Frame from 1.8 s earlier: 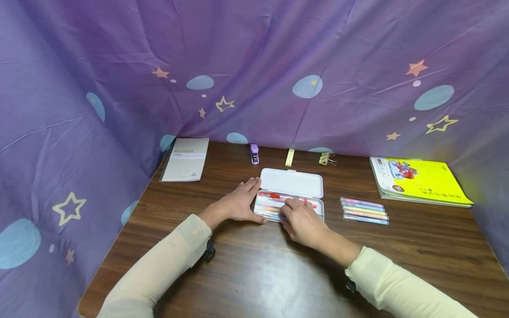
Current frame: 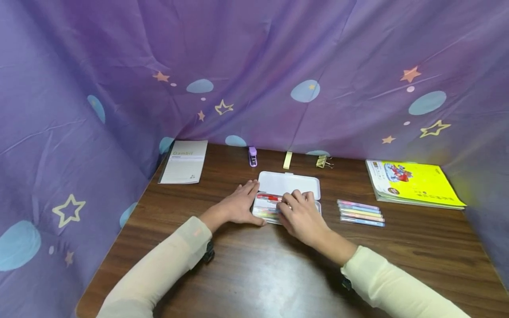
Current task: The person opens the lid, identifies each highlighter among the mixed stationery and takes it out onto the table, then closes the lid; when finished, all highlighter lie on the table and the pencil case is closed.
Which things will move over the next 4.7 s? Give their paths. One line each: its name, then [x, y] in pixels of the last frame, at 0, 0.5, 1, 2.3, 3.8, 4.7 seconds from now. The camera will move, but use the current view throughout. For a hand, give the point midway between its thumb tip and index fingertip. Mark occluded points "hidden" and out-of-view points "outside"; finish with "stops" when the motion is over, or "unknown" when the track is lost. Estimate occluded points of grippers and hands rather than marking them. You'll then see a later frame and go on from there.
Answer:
blue highlighter: [286, 209] [311, 209] [351, 209] [362, 223] stops
right hand: [285, 210] [311, 206] [350, 206] [364, 220] [284, 220] [282, 217]

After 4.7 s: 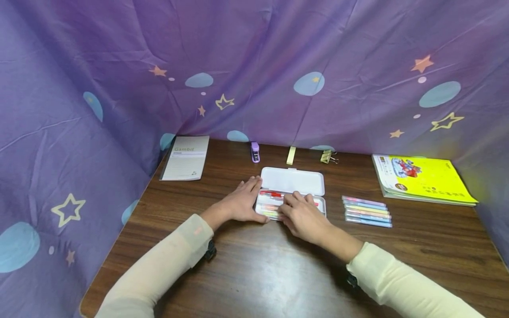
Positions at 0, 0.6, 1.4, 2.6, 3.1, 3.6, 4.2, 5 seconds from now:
light green highlighter: [278, 215] [291, 209] [342, 210] [371, 226] [370, 227] [370, 228] stops
right hand: [286, 215] [297, 207] [338, 208] [378, 225] [377, 225] [375, 227] [373, 227] [299, 213]

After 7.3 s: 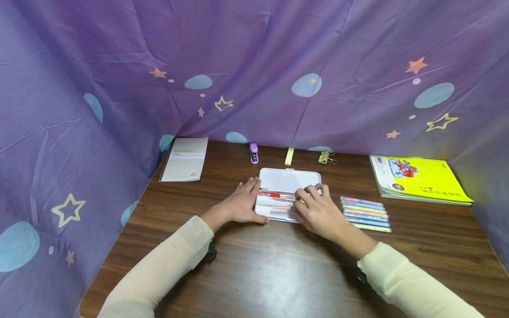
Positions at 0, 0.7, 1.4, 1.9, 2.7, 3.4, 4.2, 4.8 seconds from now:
peach-orange highlighter: [292, 208] [319, 208] [346, 214] [360, 220] [367, 228] stops
right hand: [301, 206] [325, 205] [355, 213] [370, 219] [377, 229] stops

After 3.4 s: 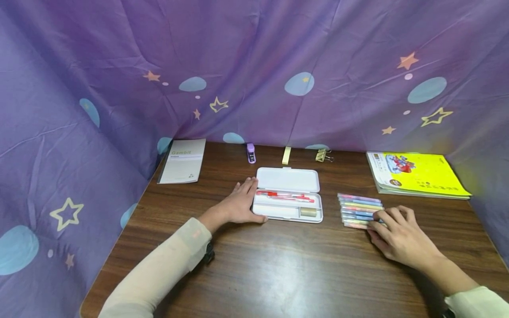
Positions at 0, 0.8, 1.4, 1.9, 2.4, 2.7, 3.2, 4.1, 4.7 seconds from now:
right hand: [374, 227] [375, 228] [376, 228] [353, 205] [318, 176] [317, 177] [340, 198] [322, 192] [315, 185]

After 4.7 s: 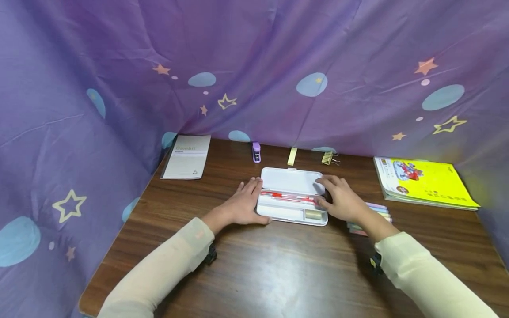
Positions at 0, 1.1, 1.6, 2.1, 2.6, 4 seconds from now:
white pencil case: [293, 195] [293, 195] [292, 194] [292, 194] [292, 194] [286, 205]
right hand: [321, 188] [315, 181] [317, 179] [318, 180] [320, 181] [300, 207]

